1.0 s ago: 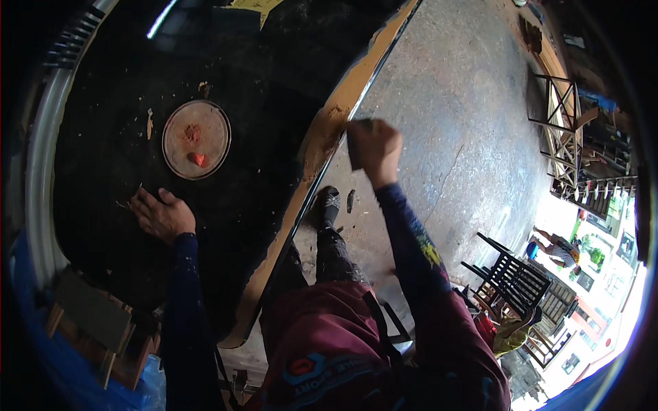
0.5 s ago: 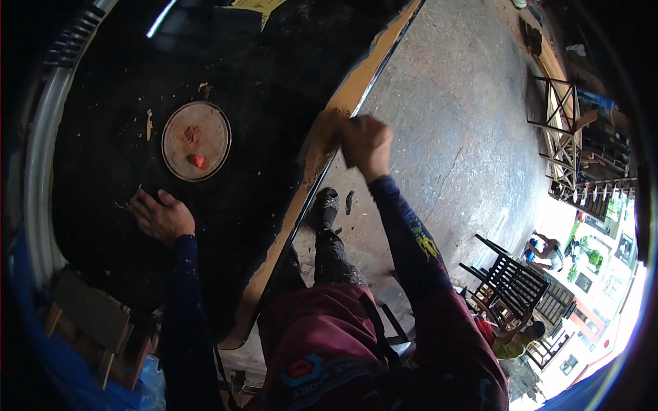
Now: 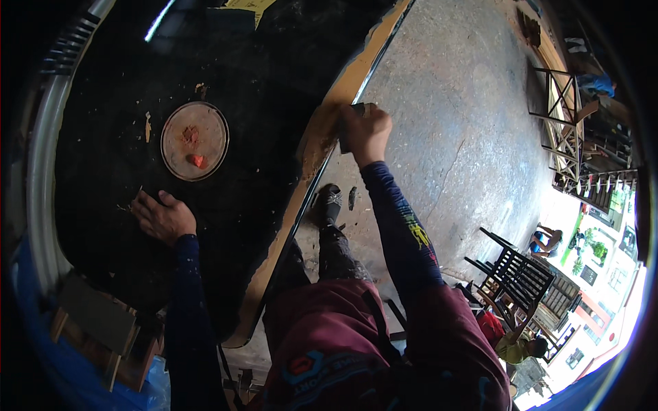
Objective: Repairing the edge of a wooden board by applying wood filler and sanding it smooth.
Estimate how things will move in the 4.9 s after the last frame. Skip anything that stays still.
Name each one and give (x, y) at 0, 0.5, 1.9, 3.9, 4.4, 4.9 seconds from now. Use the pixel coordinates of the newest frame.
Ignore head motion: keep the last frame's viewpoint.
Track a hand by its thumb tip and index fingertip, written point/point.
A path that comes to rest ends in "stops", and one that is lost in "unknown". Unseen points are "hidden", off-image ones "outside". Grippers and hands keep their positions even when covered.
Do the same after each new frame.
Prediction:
small dark sandpaper piece: (347, 127) (333, 146) (332, 135) (336, 152) (326, 159) (328, 154)
right hand: (345, 106)/(355, 117) (327, 124)/(340, 131) (326, 118)/(338, 127) (325, 139)/(338, 146) (321, 142)/(336, 150) (323, 133)/(337, 143)

